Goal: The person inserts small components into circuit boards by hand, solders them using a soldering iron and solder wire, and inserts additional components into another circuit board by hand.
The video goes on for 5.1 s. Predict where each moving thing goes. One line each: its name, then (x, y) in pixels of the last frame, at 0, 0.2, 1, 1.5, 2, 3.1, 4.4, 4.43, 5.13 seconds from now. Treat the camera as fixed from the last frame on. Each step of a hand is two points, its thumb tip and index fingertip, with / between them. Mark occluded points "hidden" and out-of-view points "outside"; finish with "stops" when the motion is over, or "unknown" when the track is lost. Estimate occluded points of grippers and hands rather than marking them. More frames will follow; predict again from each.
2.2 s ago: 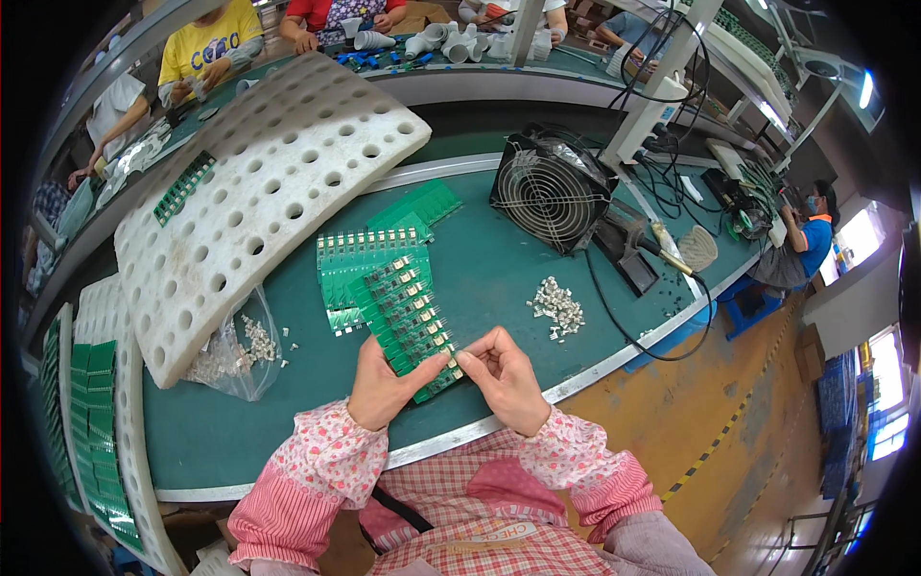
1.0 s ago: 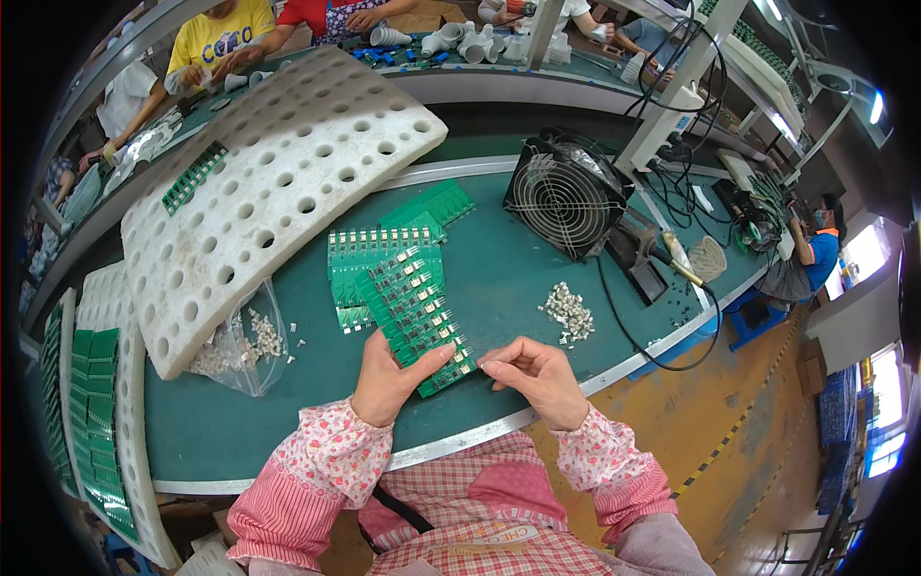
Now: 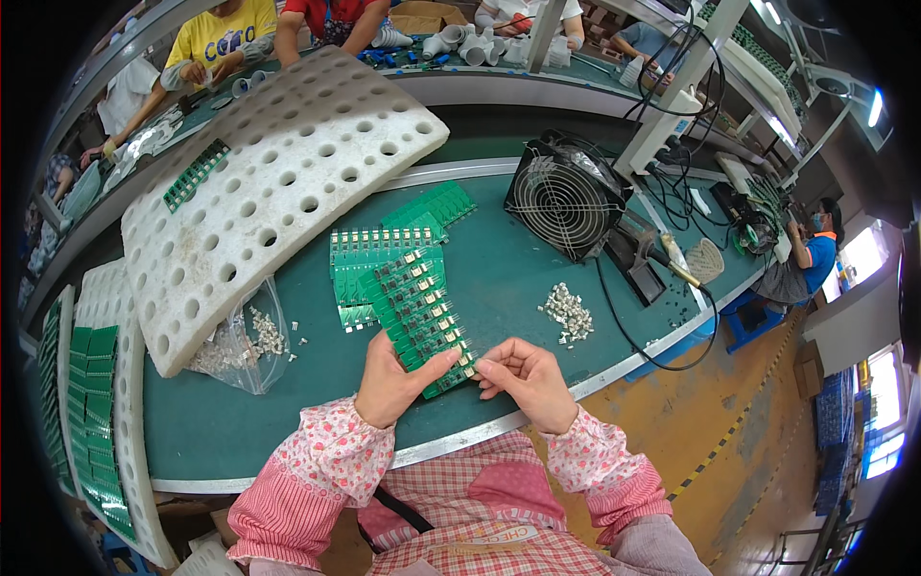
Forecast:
green circuit board panel: (417, 323) (417, 325) (413, 319) (445, 341) (458, 398) (453, 404) stops
soldering iron: (662, 259) (662, 259) (662, 259) (662, 259) (662, 259) (662, 259) (684, 309) (681, 324) (556, 421)
thin solder wire: hidden hidden hidden hidden (335, 394) (334, 417) (416, 453) (419, 453) (453, 444)
left hand: (454, 354)/(444, 329) (455, 356)/(445, 331) (444, 360)/(443, 331) (424, 347)/(418, 304) (415, 415)/(409, 398) (385, 431)/(398, 417) (472, 442)/(474, 440) (477, 442)/(478, 440) (507, 464)/(497, 464)
right hand: (483, 365)/(482, 365) (479, 366)/(483, 365) (464, 390)/(469, 368) (508, 381)/(508, 373) (520, 390)/(525, 376) (518, 412)/(516, 395) (687, 295)/(677, 294) (685, 310)/(678, 310) (531, 447)/(539, 437)

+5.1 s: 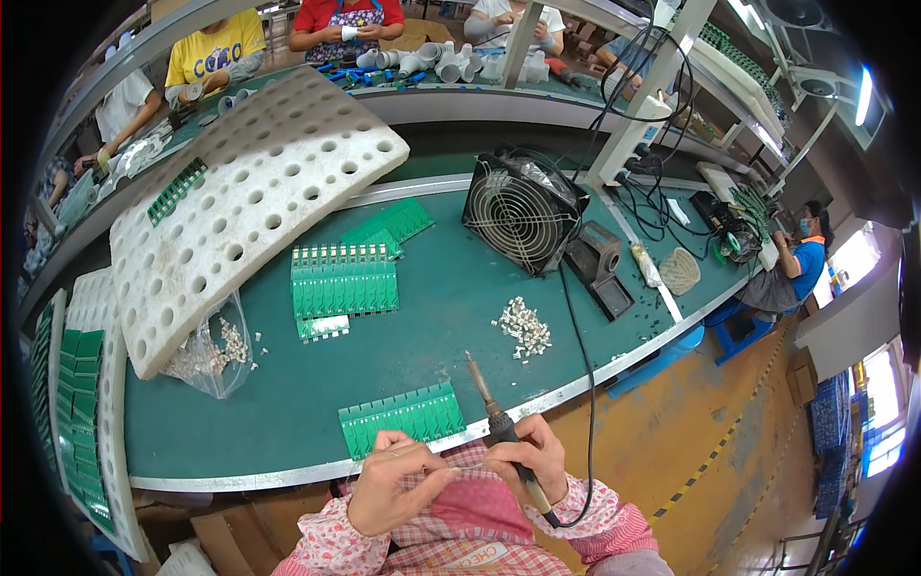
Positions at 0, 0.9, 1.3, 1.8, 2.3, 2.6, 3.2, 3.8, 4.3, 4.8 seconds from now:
soldering iron: (507, 435) (546, 439) (541, 435) (541, 435) (541, 437) (540, 438) (532, 443) (530, 447) (528, 448) (518, 450)
thin solder wire: (399, 454) (386, 440) (384, 440) (384, 440) (385, 439) (386, 440) (377, 440) (383, 445) (373, 449) (376, 445)
left hand: (453, 476)/(444, 476) (444, 448)/(432, 453) (443, 447)/(433, 451) (443, 447)/(433, 451) (445, 449)/(435, 450) (445, 448)/(435, 451) (437, 451)/(427, 454) (443, 452)/(431, 454) (431, 456)/(420, 459) (432, 454)/(424, 455)
right hand: (481, 461)/(485, 450) (542, 442)/(547, 433) (539, 439)/(544, 432) (540, 437)/(544, 431) (539, 438)/(544, 431) (540, 439)/(545, 432) (533, 444)/(537, 435) (529, 448)/(535, 440) (529, 449)/(534, 440) (519, 450)/(524, 442)

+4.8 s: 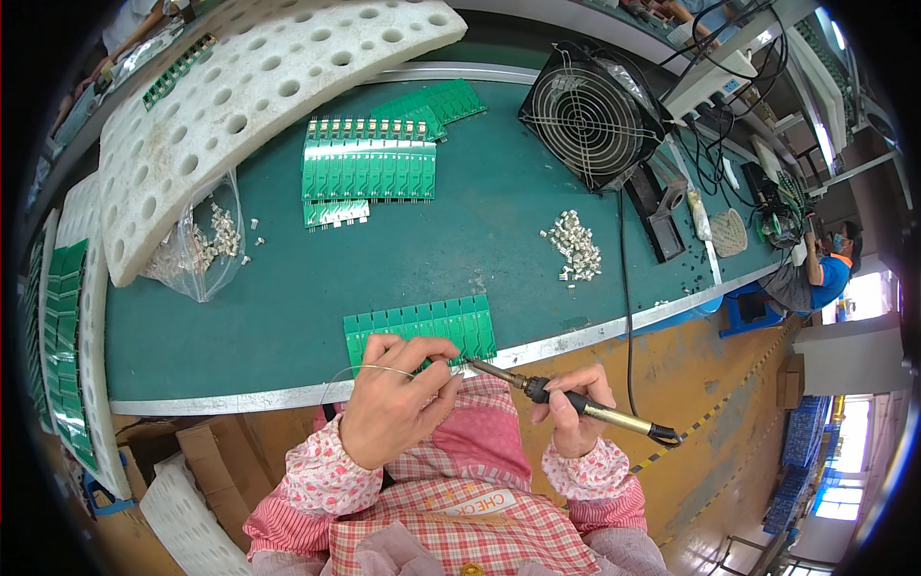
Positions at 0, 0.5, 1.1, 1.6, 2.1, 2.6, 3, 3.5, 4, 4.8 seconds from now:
soldering iron: (563, 399) (562, 397) (555, 399) (548, 402) (554, 398) (495, 397) (541, 409) (537, 418) (536, 417) (528, 416)
thin solder wire: (384, 367) (385, 362) (368, 372) (372, 371) (376, 387) (372, 409) (341, 372) (342, 382) (348, 382) (336, 384)
left hand: (450, 384)/(442, 385) (453, 380)/(446, 378) (433, 385)/(424, 386) (436, 384)/(431, 383) (446, 399)/(432, 399) (428, 416)/(413, 418) (404, 377)/(391, 387) (405, 386)/(394, 394) (411, 381)/(398, 389) (399, 385)/(390, 392)
right hand: (551, 392)/(557, 384) (550, 391)/(557, 384) (541, 394)/(548, 384) (535, 397)/(542, 389) (526, 396)/(528, 386) (483, 413)/(471, 398) (515, 399)/(536, 387) (518, 409)/(533, 401) (520, 409)/(532, 403) (514, 411)/(523, 400)

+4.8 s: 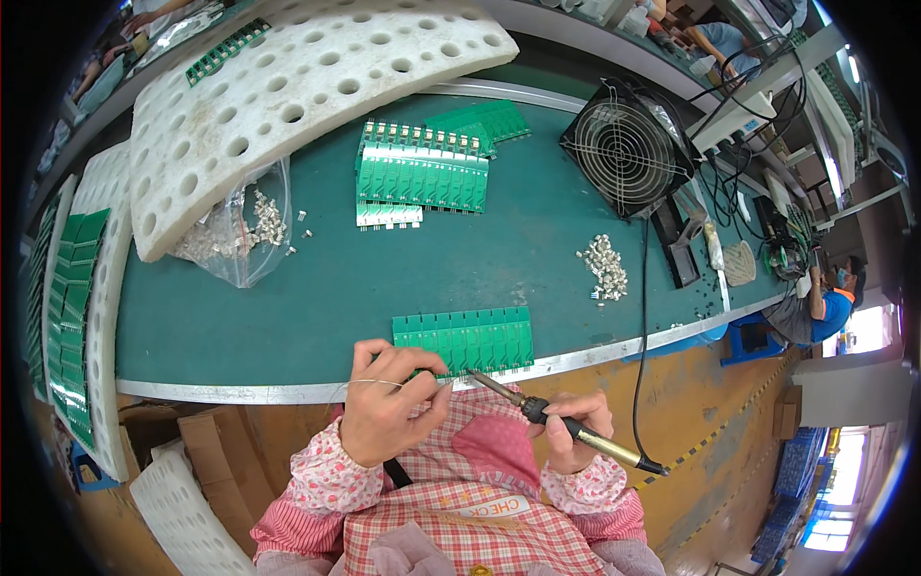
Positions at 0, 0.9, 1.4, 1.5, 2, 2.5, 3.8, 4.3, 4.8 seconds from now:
soldering iron: (558, 420) (552, 423) (545, 423) (544, 423) (544, 424) (545, 424) (528, 426) stops
thin solder wire: (376, 382) (378, 380) (363, 384) (364, 384) (369, 383) (353, 384) (348, 387) (352, 389) (339, 387)
left hand: (437, 387)/(431, 393) (442, 386)/(434, 389) (424, 389)/(415, 397) (427, 389)/(416, 394) (432, 388)/(422, 390) (417, 393)/(409, 395) (406, 393)/(399, 397) (407, 391)/(401, 396) (398, 393)/(391, 394)
right hand: (546, 416)/(554, 406) (542, 417)/(550, 410) (534, 421)/(545, 409) (532, 421)/(543, 409) (529, 419)/(539, 410) (531, 419)/(540, 409) (514, 420)/(522, 409) stops

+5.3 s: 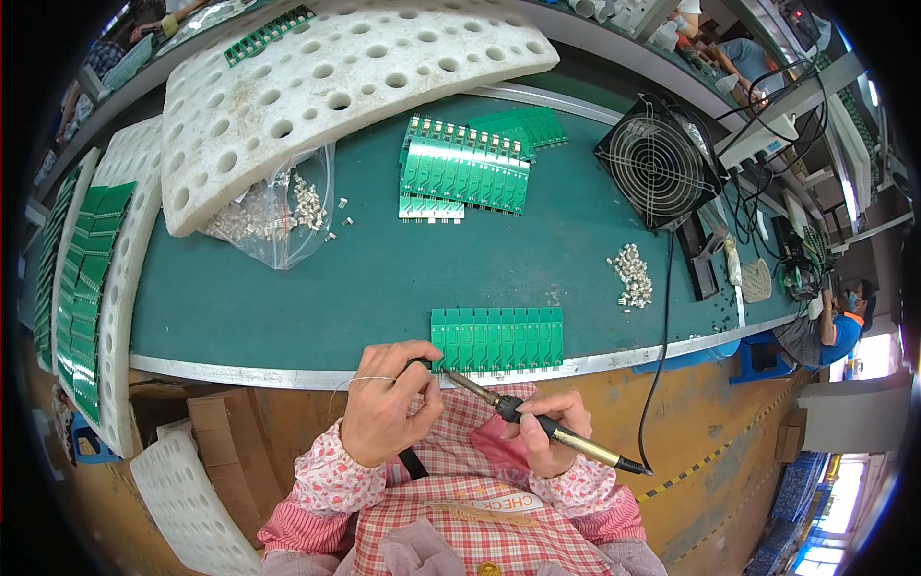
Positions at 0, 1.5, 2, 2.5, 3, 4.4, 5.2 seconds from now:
green circuit board panel: (497, 340) (494, 341) (495, 195) (494, 185) stops
green circuit board panel: (269, 35) (269, 35) (269, 35) (269, 35) (284, 33) (506, 266) (494, 264)
soldering iron: (535, 420) (651, 335) (657, 336) (663, 343) (775, 328) (736, 260) (736, 260)
thin solder wire: (371, 379) (423, 269) hidden hidden hidden hidden hidden
left hand: (428, 383)/(424, 385) (477, 330)/(473, 308) (486, 180)/(478, 174) (306, 53)/(306, 58) (288, 35)/(266, 25) (515, 273)/(522, 245) (517, 271)/(515, 242)
right hand: (518, 417)/(527, 407) (635, 320)/(637, 316) (645, 320)/(641, 317) (639, 333)/(637, 331) (777, 327)/(768, 326) (611, 273)/(619, 268) (571, 280)/(577, 273)

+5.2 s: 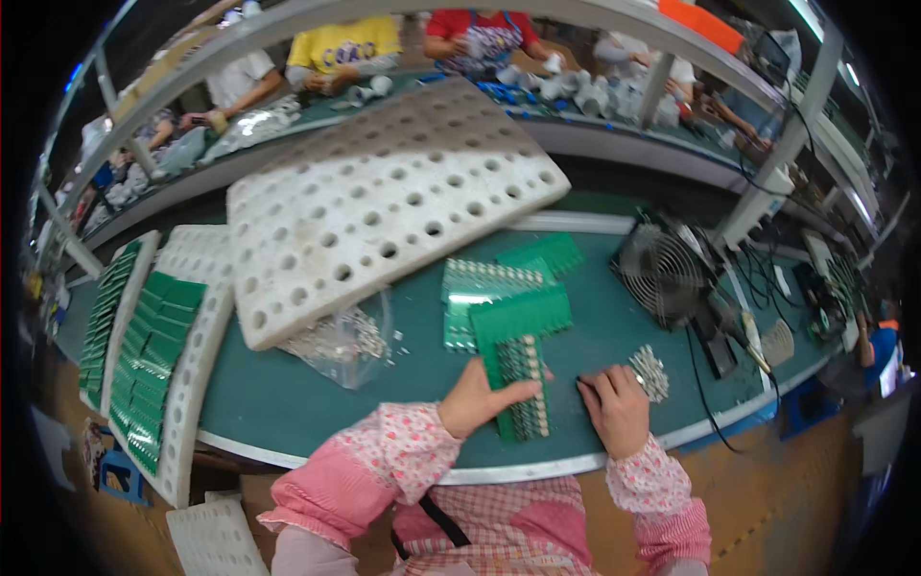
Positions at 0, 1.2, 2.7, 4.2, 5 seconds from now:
green circuit board panel: (518, 386) (519, 393) (535, 406) (522, 400) (529, 405)
left hand: (539, 388)/(538, 363) (534, 381)/(537, 372) (540, 396)/(542, 388) (536, 384)/(535, 372) (538, 393)/(539, 375)
right hand: (591, 387)/(595, 380) (560, 366)/(561, 360) (549, 363)/(556, 357) (567, 370)/(561, 371) (547, 372)/(548, 371)

